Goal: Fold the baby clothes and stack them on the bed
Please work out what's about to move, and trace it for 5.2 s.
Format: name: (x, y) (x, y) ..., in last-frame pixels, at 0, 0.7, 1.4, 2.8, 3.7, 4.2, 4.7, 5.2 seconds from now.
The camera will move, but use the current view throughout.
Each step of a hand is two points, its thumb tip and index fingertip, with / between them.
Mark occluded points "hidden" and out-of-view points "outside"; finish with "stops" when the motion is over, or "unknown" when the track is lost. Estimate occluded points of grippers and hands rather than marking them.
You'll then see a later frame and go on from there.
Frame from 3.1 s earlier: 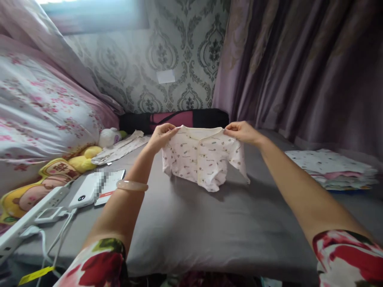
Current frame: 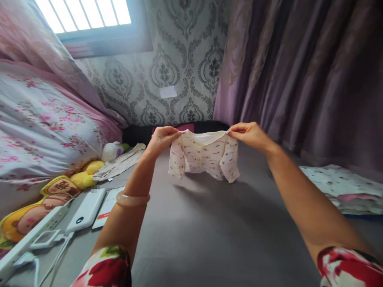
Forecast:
white patterned long-sleeved baby shirt: (203, 155) (205, 143) (205, 194) (198, 185) (198, 185) (201, 183) (199, 181) (196, 182)
left hand: (183, 133)/(181, 135) (184, 130)/(181, 133) (154, 166)/(156, 159) (180, 161)/(181, 162) (184, 160)/(184, 162) (200, 164)/(203, 161) (215, 168)/(216, 164) (221, 171)/(217, 163)
right hand: (227, 132)/(227, 134) (227, 125)/(228, 127) (245, 152)/(241, 150) (212, 160)/(212, 162) (207, 159)/(207, 160) (225, 162)/(228, 171) (234, 171)/(238, 173) (247, 174)/(246, 167)

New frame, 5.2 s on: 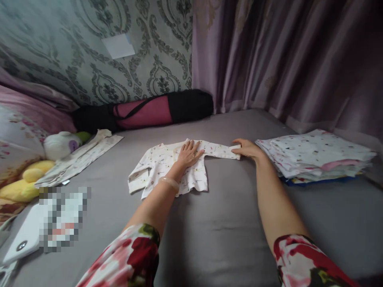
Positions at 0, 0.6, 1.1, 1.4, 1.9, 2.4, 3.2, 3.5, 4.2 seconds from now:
right hand: (232, 151)/(231, 143) (238, 146)/(234, 142) (203, 151)/(206, 144) (220, 151)/(220, 145) (228, 149)/(230, 143) (180, 148)/(186, 141) (157, 153)/(156, 150) (154, 157)/(156, 150) unknown

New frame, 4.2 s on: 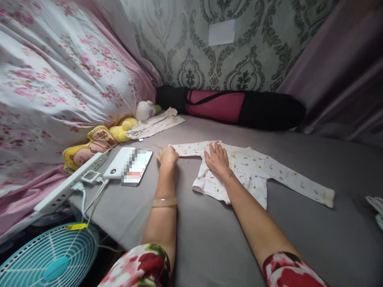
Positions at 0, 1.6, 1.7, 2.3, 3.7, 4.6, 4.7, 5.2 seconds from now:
left hand: (173, 154)/(175, 152) (201, 149)/(197, 144) (194, 148)/(190, 143) (181, 146)/(177, 140) (198, 183)/(201, 177) (192, 184)/(196, 179) (191, 185)/(196, 179) (267, 221)/(265, 215)

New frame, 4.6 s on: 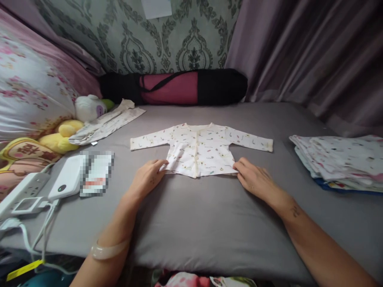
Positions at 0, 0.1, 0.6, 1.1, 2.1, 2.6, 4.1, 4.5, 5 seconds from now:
left hand: (164, 170)/(168, 164) (163, 171)/(168, 164) (231, 175)/(230, 172) (239, 173)/(237, 177) (208, 171)/(212, 170) (159, 155)/(161, 158) (200, 177)/(201, 182) (163, 158)/(163, 163) (167, 162)/(166, 167)
right hand: (241, 172)/(236, 173) (242, 174)/(238, 176) (239, 144)/(232, 142) (238, 141)/(232, 141) (208, 159)/(206, 147) (216, 192)/(207, 179) (199, 168)/(194, 170) (190, 156)/(188, 162) (165, 143)/(163, 141)

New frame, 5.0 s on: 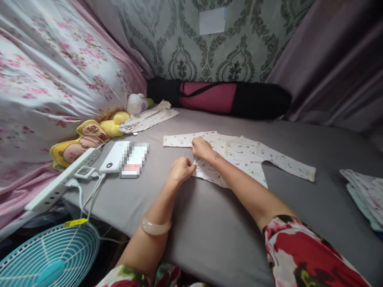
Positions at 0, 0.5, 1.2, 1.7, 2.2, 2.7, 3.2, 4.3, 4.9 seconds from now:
white patterned long-sleeved baby shirt: (227, 159) (227, 158) (226, 161) (229, 162) (227, 160) (227, 161) (228, 161) (229, 161) (219, 158)
left hand: (195, 165)/(192, 170) (190, 168)/(193, 162) (188, 169)/(192, 165) (203, 165)/(205, 165) (218, 180)/(212, 181) (200, 181)/(204, 182) (204, 175)/(207, 175) (230, 190)/(235, 184) (229, 190)/(234, 184)
right hand: (194, 146)/(192, 144) (195, 144)/(194, 141) (193, 162)/(198, 150) (213, 177)/(204, 170) (228, 176)/(229, 162) (228, 181)/(220, 167) (228, 198)/(216, 182) (270, 201)/(259, 201) (313, 172)/(310, 170)

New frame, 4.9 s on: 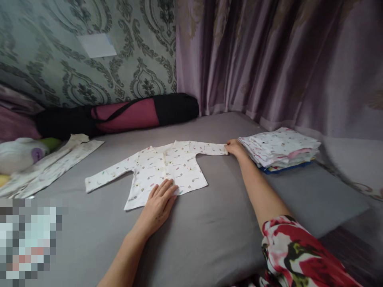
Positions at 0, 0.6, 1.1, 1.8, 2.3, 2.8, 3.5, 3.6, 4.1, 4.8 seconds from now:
white patterned long-sleeved baby shirt: (165, 168) (168, 169) (167, 169) (168, 170) (169, 171) (171, 170) stops
left hand: (174, 197)/(178, 187) (175, 191)/(178, 188) (187, 152)/(189, 148) (196, 155)/(191, 142) (189, 155)/(183, 138) (154, 146)/(159, 147) (158, 156)/(160, 152) (158, 157)/(160, 152) (154, 160)/(158, 153) (157, 160)/(156, 157)
right hand: (226, 147)/(226, 146) (219, 139)/(218, 141) (216, 126)/(215, 125) (202, 122)/(202, 124) (188, 128)/(187, 129) (170, 137)/(166, 136) (187, 139)/(185, 138) (184, 143)/(183, 140) (179, 148)/(185, 141) (177, 150)/(182, 142)

